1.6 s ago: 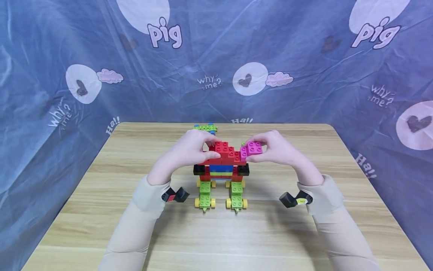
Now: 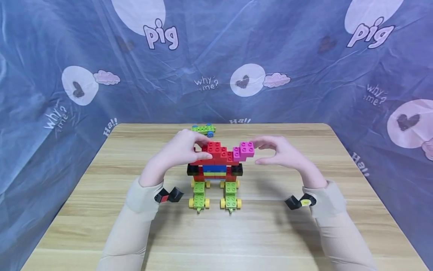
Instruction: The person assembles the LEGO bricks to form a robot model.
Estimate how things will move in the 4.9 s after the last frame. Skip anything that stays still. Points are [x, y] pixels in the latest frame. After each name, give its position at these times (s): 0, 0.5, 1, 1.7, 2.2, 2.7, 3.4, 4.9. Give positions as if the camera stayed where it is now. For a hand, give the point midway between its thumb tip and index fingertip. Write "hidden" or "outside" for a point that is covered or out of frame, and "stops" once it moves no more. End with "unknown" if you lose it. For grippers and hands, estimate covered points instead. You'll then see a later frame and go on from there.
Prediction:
small lime green square brick: hidden hidden hidden hidden hidden [241, 145] [240, 147] [256, 131]
right hand: [259, 153] [260, 149] [256, 145] [251, 148] [250, 146] [250, 146] [251, 147] [262, 131]

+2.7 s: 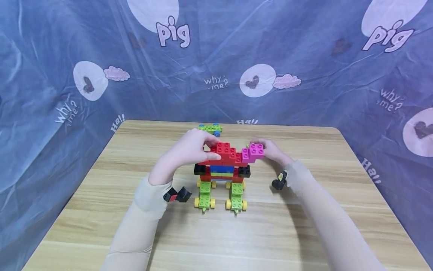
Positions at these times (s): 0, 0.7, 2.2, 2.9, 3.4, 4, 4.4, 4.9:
small lime green square brick: [249, 146] [248, 148] [265, 133] [262, 124] [241, 128] [226, 136] [224, 141] [224, 142]
left hand: [226, 151] [225, 150] [226, 150] [224, 150] [220, 142] [222, 134] [224, 140] [225, 142]
right hand: [258, 148] [259, 148] [271, 133] [266, 125] [246, 128] [230, 136] [227, 142] [227, 143]

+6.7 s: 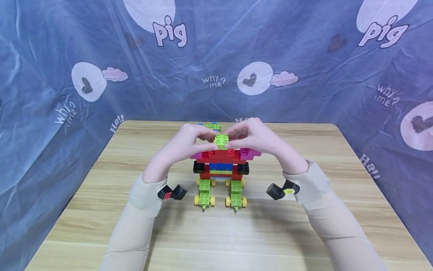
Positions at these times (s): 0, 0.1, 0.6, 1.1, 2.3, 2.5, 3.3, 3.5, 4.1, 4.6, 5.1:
left hand: [223, 142] [223, 142] [222, 142] [222, 143] [222, 143] [222, 144] [222, 142] [222, 145] [219, 152] stops
right hand: [228, 142] [229, 142] [228, 142] [229, 142] [229, 143] [229, 143] [229, 143] [228, 143] [231, 151] stops

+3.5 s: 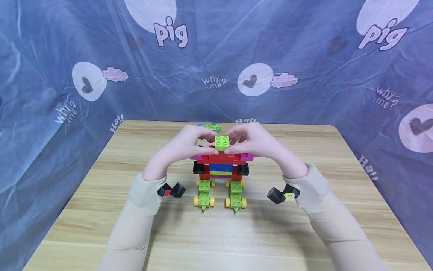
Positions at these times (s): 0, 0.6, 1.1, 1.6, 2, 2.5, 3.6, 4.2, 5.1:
multicolored brick robot body: [221, 169] [221, 168] [221, 168] [221, 168] [223, 168] [231, 169] [247, 168] stops
small lime green square brick: [222, 143] [222, 143] [222, 143] [222, 143] [224, 143] [234, 143] [253, 142] stops
left hand: [223, 146] [219, 153] [218, 153] [218, 152] [220, 153] [229, 153] [248, 151] [248, 151] [227, 125]
right hand: [228, 144] [232, 152] [233, 155] [233, 154] [236, 154] [245, 156] [263, 154] [263, 154] [262, 141]

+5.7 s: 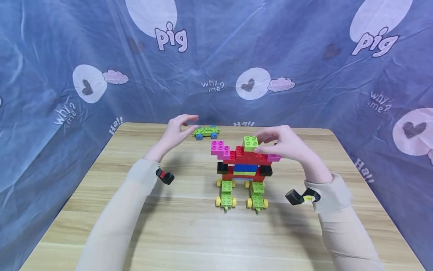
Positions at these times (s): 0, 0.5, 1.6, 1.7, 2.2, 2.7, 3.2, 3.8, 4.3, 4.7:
left hand: [201, 122] [198, 124] [207, 130] [207, 131] [209, 131] [210, 131] [209, 134] [207, 138] stops

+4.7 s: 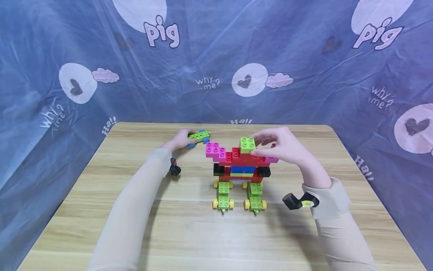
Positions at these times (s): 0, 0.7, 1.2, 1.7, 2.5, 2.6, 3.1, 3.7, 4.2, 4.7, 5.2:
green car base with blue wheels: [198, 137] [193, 124] [206, 113] [227, 110] [248, 130] [249, 132] [249, 138] stops
left hand: [199, 136] [194, 123] [208, 112] [230, 110] [251, 130] [252, 132] [253, 137] stops
right hand: [257, 146] [256, 145] [259, 145] [260, 148] [271, 152] [272, 152] stops

